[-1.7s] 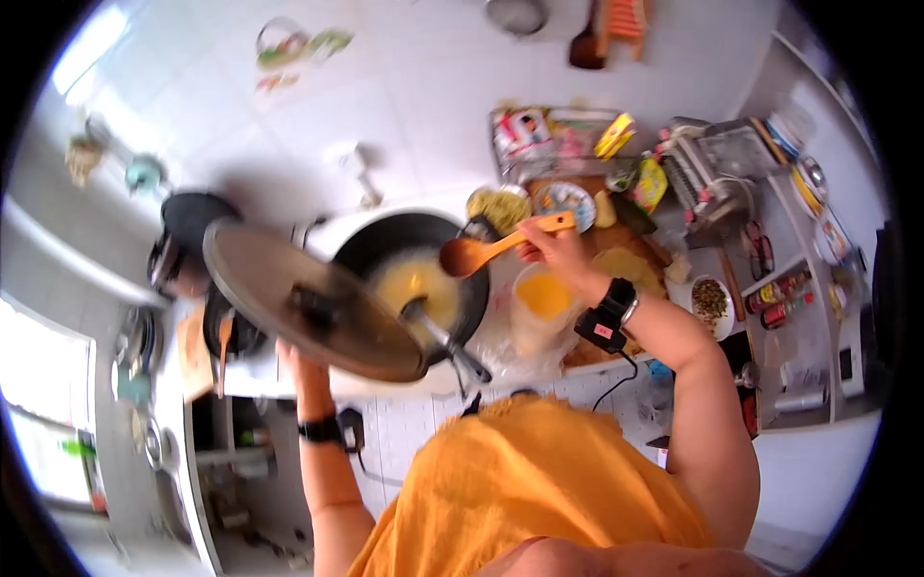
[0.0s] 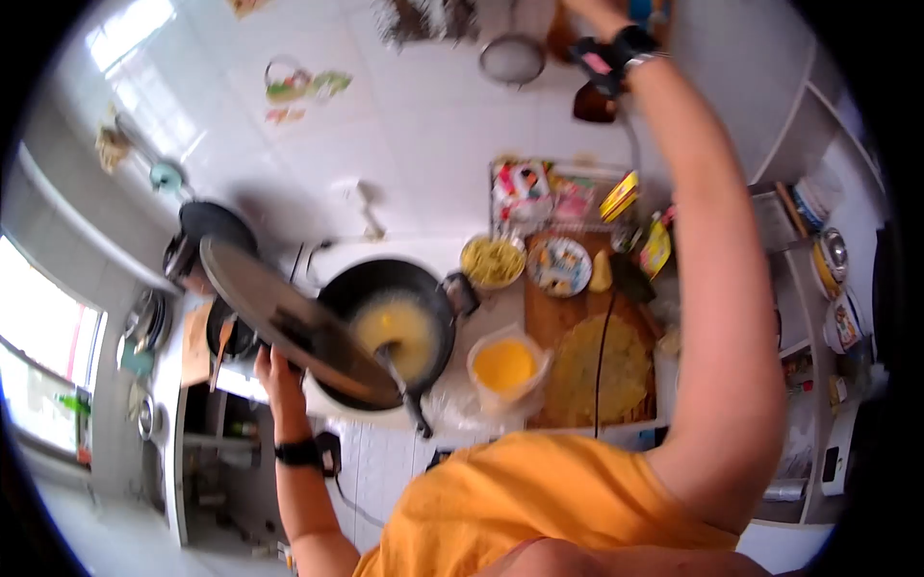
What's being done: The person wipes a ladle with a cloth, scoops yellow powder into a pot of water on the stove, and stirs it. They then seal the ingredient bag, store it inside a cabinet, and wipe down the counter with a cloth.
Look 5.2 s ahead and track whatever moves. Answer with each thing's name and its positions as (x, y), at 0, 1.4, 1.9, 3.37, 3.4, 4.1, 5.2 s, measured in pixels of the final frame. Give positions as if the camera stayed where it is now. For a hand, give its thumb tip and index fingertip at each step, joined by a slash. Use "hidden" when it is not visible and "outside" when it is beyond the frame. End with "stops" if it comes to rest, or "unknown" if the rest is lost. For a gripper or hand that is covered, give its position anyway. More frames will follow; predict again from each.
glass pot lid with black knob: (299, 323) (261, 315) (268, 311) (282, 305) (282, 305) (275, 310) (374, 333)
black-handled metal ladle: (404, 389) (372, 326) hidden (380, 350) (380, 349) (409, 346) (423, 406)
left hand: (274, 340)/(280, 333) (246, 316)/(255, 316) (253, 312)/(262, 313) (264, 304)/(273, 308) (264, 304)/(273, 308) (257, 309)/(265, 312) (366, 324)/(359, 299)
right hand: outside (370, 349)/(370, 336) (387, 379)/(391, 368) (406, 390)/(385, 376) (404, 386)/(384, 373) (424, 389)/(407, 368) (432, 427)/(422, 419)

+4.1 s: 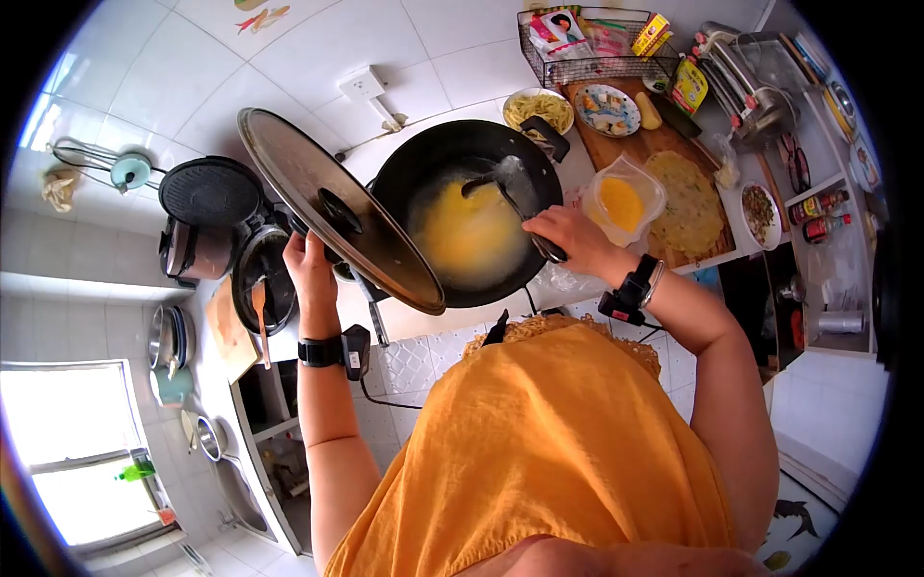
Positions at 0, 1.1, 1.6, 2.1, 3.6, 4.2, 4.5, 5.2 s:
glass pot lid with black knob: (341, 211) (469, 201) stops
black-handled metal ladle: (514, 208) (558, 269) (564, 268) (571, 282) stops
plastic bag of yellow powder: (621, 203) (621, 203) (621, 203) (621, 203) (632, 204) (636, 210) (642, 227) (639, 236)
left hand: (314, 221)/(325, 222) (462, 192)/(441, 167) (462, 198)/(440, 175) (464, 206)/(438, 162) (641, 232)/(616, 233) (621, 232)/(617, 238) (626, 234)/(620, 240) (624, 241)/(620, 245)
right hand: (551, 250)/(530, 229) (583, 287)/(568, 283) (588, 283)/(568, 280) (644, 244)/(679, 180) (631, 161)/(626, 159) (628, 150)/(620, 143) (634, 217)/(626, 210) (629, 228)/(630, 224)

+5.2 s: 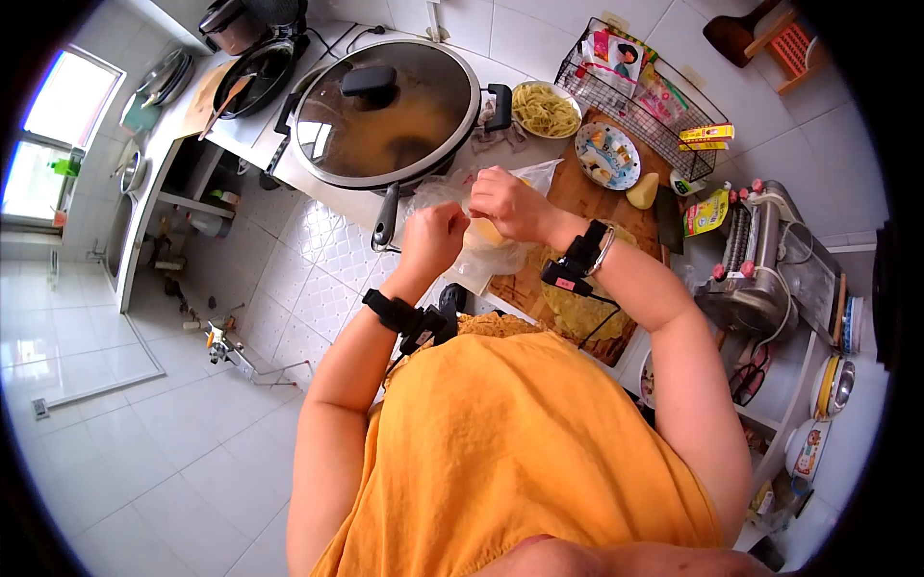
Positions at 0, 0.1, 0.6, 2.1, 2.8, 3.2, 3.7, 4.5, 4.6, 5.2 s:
plastic bag of yellow powder: (487, 234) (488, 233) (498, 228) (514, 222) (517, 219) stops
left hand: (464, 222)/(459, 223) (463, 221)/(459, 217) (479, 209)/(474, 206) (499, 197)/(494, 196) (507, 196)/(499, 192) (505, 189)/(502, 190) (515, 190)/(508, 187) (503, 191)/(503, 187) (505, 190)/(501, 184) (492, 210)/(489, 210)
right hand: (479, 216)/(483, 214) (481, 211)/(485, 209) (495, 203)/(497, 202) (511, 198)/(510, 190) (521, 194)/(519, 185) (519, 190)/(521, 189) (539, 183)/(541, 178) (546, 176)/(548, 174) (544, 177)/(545, 174) (574, 195)/(579, 166)

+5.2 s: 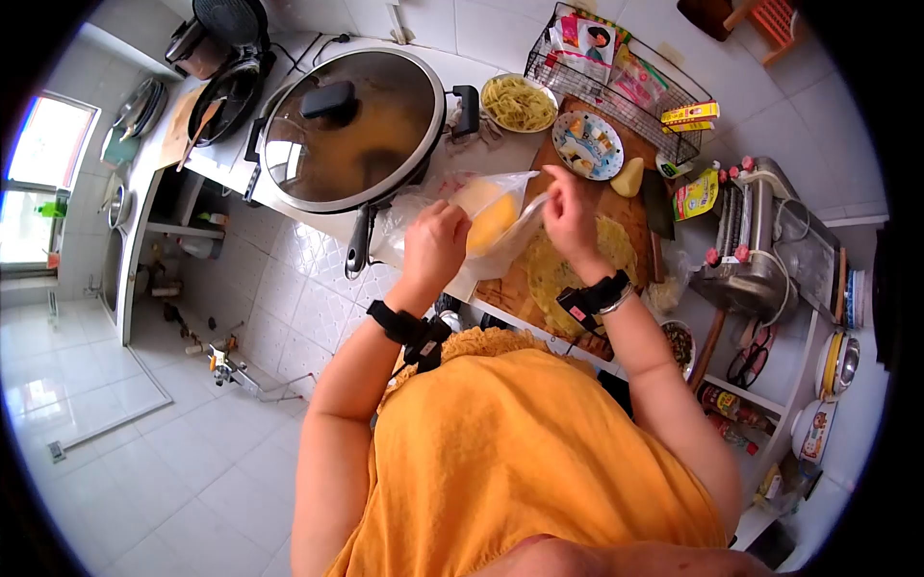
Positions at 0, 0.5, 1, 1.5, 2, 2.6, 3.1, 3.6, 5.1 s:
plastic bag of yellow powder: (491, 224) (465, 220) (475, 226) (493, 224) (505, 211) (498, 244) (488, 187) (629, 380) (693, 499)
left hand: (464, 223)/(461, 223) (434, 223)/(438, 226) (425, 232)/(414, 229) (510, 257)/(476, 211) (476, 214)/(480, 210) (501, 216)/(504, 202) (411, 234)/(403, 199) (496, 271)/(502, 237) (674, 480)/(677, 463)
right hand: (550, 197)/(553, 166) (498, 226)/(481, 209) (507, 232)/(502, 227) (499, 215)/(501, 206) (501, 241)/(527, 155) (461, 211)/(470, 195) (458, 175)/(458, 168) (631, 385)/(641, 378) (699, 539)/(707, 533)

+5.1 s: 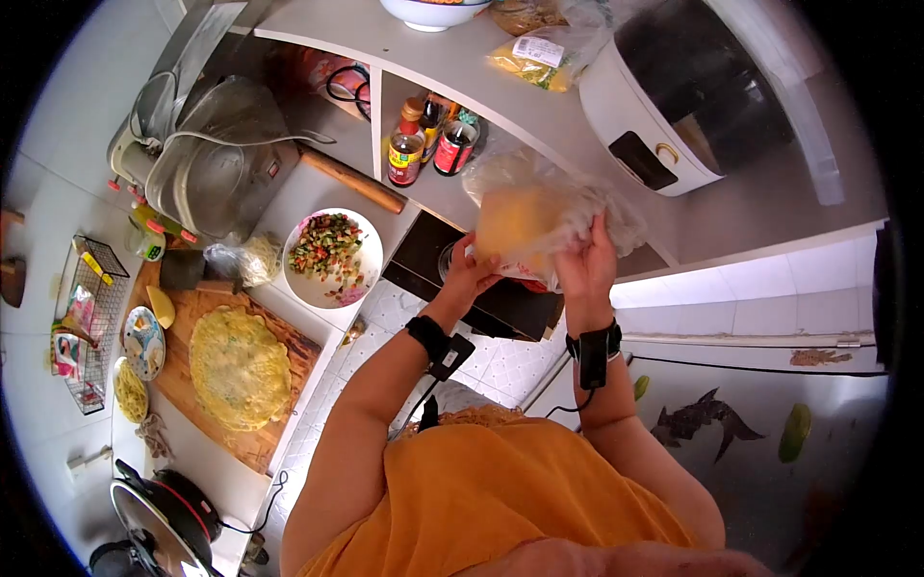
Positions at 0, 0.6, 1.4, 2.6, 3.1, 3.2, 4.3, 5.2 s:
plastic bag of yellow powder: (531, 224) (524, 272) (525, 216) (530, 198) (540, 204) stops
left hand: (494, 254)/(478, 236) (450, 271)/(482, 268) (490, 236)/(483, 224) (519, 211)/(531, 211) (504, 252)/(513, 251) (481, 263)/(493, 259) (305, 565)/(304, 556) outside
right hand: (608, 218)/(598, 206) (602, 250)/(580, 229) (599, 215)/(591, 203) (595, 174)/(593, 166) (608, 182)/(613, 173) (605, 182)/(612, 172) (332, 462)/(315, 449) (162, 444)/(153, 440)

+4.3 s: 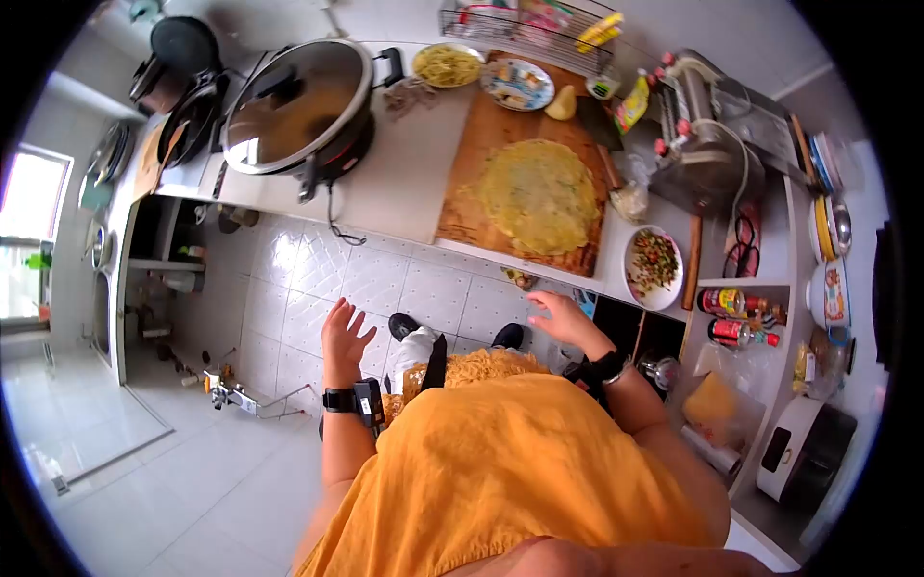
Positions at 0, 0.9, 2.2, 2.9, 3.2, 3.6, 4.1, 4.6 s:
small grey wiping cloth: (409, 98) (411, 108) (372, 187) (403, 196) (405, 259) (640, 359) (687, 336) (689, 341)
left hand: (346, 306)/(345, 298) (269, 332)/(277, 332) (277, 270)/(284, 267) (268, 268)/(277, 264) (303, 255)/(313, 250) (373, 261)/(382, 259) (497, 286)/(497, 283) (511, 288)/(510, 285)
right hand: (530, 321)/(530, 300) (400, 107)/(399, 95) (362, 205)/(356, 201) (394, 215)/(395, 200) (406, 265)/(407, 262) (640, 367)/(643, 364) (690, 341)/(692, 337) (691, 343)/(693, 341)

